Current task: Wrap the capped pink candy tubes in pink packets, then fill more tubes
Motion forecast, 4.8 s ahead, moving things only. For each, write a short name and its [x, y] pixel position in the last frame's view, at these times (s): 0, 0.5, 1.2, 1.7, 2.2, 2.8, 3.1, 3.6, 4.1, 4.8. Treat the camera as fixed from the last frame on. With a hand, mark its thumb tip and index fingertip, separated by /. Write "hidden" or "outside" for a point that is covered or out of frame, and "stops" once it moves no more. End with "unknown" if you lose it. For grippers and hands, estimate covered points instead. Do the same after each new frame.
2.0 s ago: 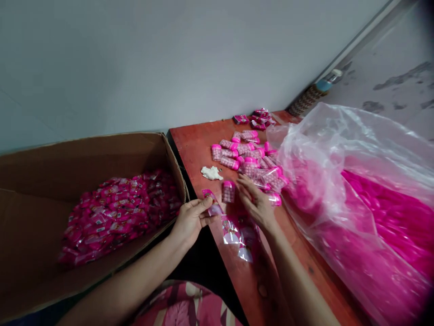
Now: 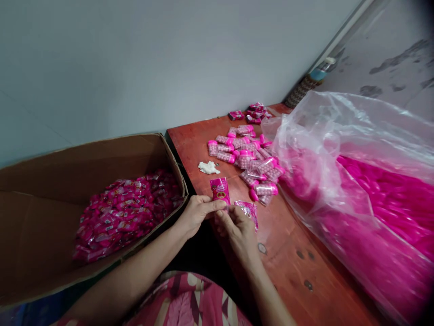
pink printed packet: hidden hidden [234, 209] [237, 209] [221, 204] [221, 202] [223, 200] [215, 197] stops
pink-capped candy tube: hidden hidden hidden hidden hidden hidden hidden [275, 191] [265, 212] [226, 220]
left hand: [226, 202]/[224, 210] [224, 207]/[226, 213] [230, 218]/[233, 210] [230, 216]/[236, 206] [223, 202]/[224, 209] [224, 200]/[221, 205] [224, 199]/[223, 203] [216, 194]/[214, 195] [214, 194]/[214, 194] [218, 193]/[217, 198]

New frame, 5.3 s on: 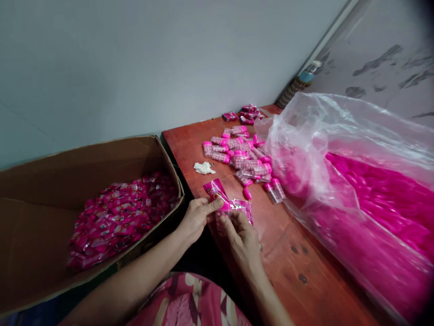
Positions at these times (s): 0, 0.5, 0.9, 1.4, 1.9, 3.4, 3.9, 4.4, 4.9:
pink printed packet: hidden hidden hidden [241, 209] [246, 211] [238, 209] [235, 217] [226, 206] [227, 198]
pink-capped candy tube: [271, 193] [271, 193] [271, 193] [271, 193] [271, 193] [271, 193] [271, 193] [269, 192] [256, 219]
left hand: [222, 201]/[222, 205] [227, 206]/[226, 211] [221, 205]/[223, 208] [241, 222]/[239, 202] [244, 220]/[249, 213] [240, 213]/[241, 218] [237, 216]/[227, 227] [229, 202]/[225, 207] [223, 195]/[222, 196]
right hand: [223, 219]/[223, 216] [228, 222]/[232, 212] [230, 216]/[235, 211] [257, 216]/[257, 216] [260, 216]/[260, 211] [251, 213]/[252, 203] [268, 196]/[268, 193] [281, 193]/[276, 194] [260, 221]/[255, 221]

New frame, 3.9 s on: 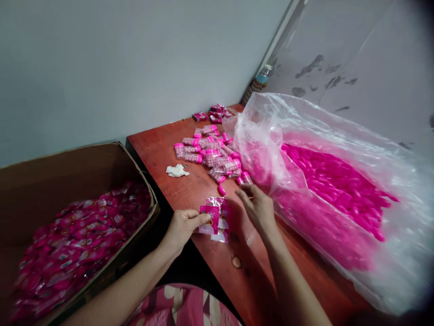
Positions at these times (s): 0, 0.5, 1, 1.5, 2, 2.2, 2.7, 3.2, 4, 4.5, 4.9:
pink printed packet: [209, 217] [199, 208] [200, 199] [198, 199] [197, 197] [201, 199] [200, 202] [127, 199] hidden hidden hidden
pink-capped candy tube: [241, 184] [239, 187] [228, 215] [210, 222] [206, 220] [206, 222] [207, 218] hidden hidden hidden hidden
pink printed packet: hidden hidden hidden hidden hidden hidden hidden hidden [229, 209] [218, 211] [210, 214]
pink-capped candy tube: [248, 179] [248, 179] [248, 179] [248, 179] [248, 179] [248, 179] [248, 179] [248, 179] [248, 179] [248, 179] [238, 186]
left hand: [210, 216]/[203, 229] [201, 203]/[199, 209] [197, 197]/[196, 198] [197, 197]/[198, 200] [207, 206]/[205, 214] [211, 210]/[210, 220] [211, 211]/[211, 218] [194, 208]/[192, 194] [225, 221]/[225, 204] [221, 218]/[221, 223] [215, 214]/[212, 219]
right hand: [237, 190]/[238, 187] [249, 186]/[246, 187] [231, 216]/[227, 217] [211, 222]/[208, 221] [209, 222]/[207, 219] [210, 222]/[207, 222] [213, 226]/[215, 217] [234, 209]/[235, 208] [235, 212]/[239, 203] [223, 211]/[226, 202] [243, 185]/[246, 183]

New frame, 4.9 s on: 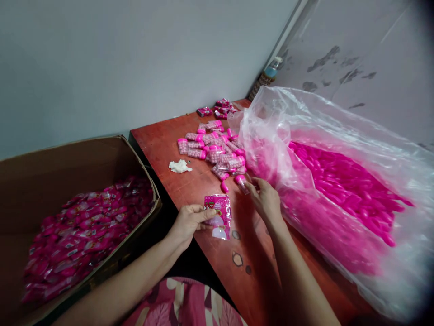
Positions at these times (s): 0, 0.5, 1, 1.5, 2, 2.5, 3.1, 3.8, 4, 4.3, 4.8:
pink printed packet: [213, 211] [213, 204] [207, 202] [198, 199] [206, 198] [212, 196] [209, 198] [212, 200] [209, 201] [212, 202] [206, 204]
pink-capped candy tube: [242, 183] [236, 197] [235, 200] [212, 226] [211, 223] [214, 220] stops
left hand: [218, 211]/[215, 216] [218, 205]/[213, 209] [210, 202]/[209, 207] [201, 196]/[199, 200] [208, 201]/[208, 208] [216, 208]/[214, 216] [215, 207]/[212, 216] [216, 210]/[214, 221] [213, 208]/[211, 217] [216, 214]/[213, 226] [216, 215]/[212, 223]
right hand: [247, 183]/[250, 181] [229, 199]/[231, 197] [232, 201]/[233, 207] [209, 230]/[208, 233] [207, 224]/[206, 227] [211, 221]/[207, 228] [208, 221]/[209, 225] [211, 221]/[208, 230] [207, 223]/[209, 229] [211, 222]/[208, 232] [217, 224]/[217, 221]

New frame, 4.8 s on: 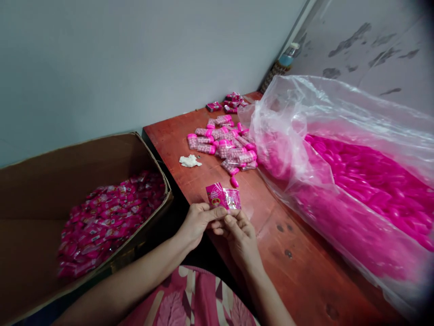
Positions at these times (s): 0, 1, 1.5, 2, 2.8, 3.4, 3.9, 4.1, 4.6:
pink printed packet: hidden [232, 198] [232, 196] [215, 200] [221, 201] [223, 199] [221, 208] [220, 208] [212, 193]
left hand: [226, 207]/[221, 215] [230, 207]/[234, 201] [230, 203]/[231, 196] [214, 197]/[211, 207] [223, 204]/[225, 201] [224, 207]/[225, 207] [215, 206]/[218, 214] [215, 205]/[220, 212] [213, 192]/[216, 196]
right hand: [227, 216]/[227, 214] [251, 207]/[249, 209] [240, 198]/[244, 191] [238, 179]/[238, 179] [241, 188]/[237, 183] [237, 185]/[239, 174] [220, 197]/[213, 183] [218, 195]/[211, 187] unknown

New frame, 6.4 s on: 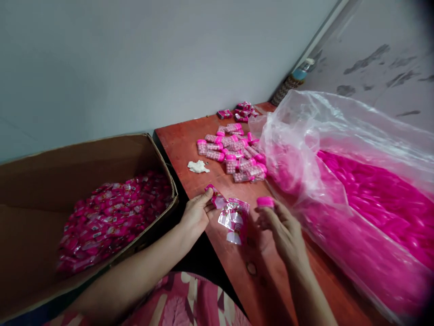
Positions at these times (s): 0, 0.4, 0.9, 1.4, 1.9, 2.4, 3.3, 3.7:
pink printed packet: [216, 197] [219, 194] [222, 193] [227, 196] [229, 200] [164, 186] hidden hidden
pink-capped candy tube: [265, 212] [230, 220] [229, 216] [230, 218] [233, 215] [170, 178] hidden hidden
left hand: [213, 189]/[212, 193] [219, 192]/[219, 195] [229, 199]/[226, 208] [234, 206]/[232, 216] [234, 209]/[234, 215] [198, 198]/[202, 191] [240, 217]/[246, 210] [238, 211]/[239, 218]
right hand: [263, 207]/[260, 202] [232, 214]/[234, 207] [228, 215]/[239, 200] [230, 215]/[242, 198] [235, 220]/[240, 206] [254, 207]/[253, 204] [259, 214]/[259, 211] [242, 211]/[244, 201]

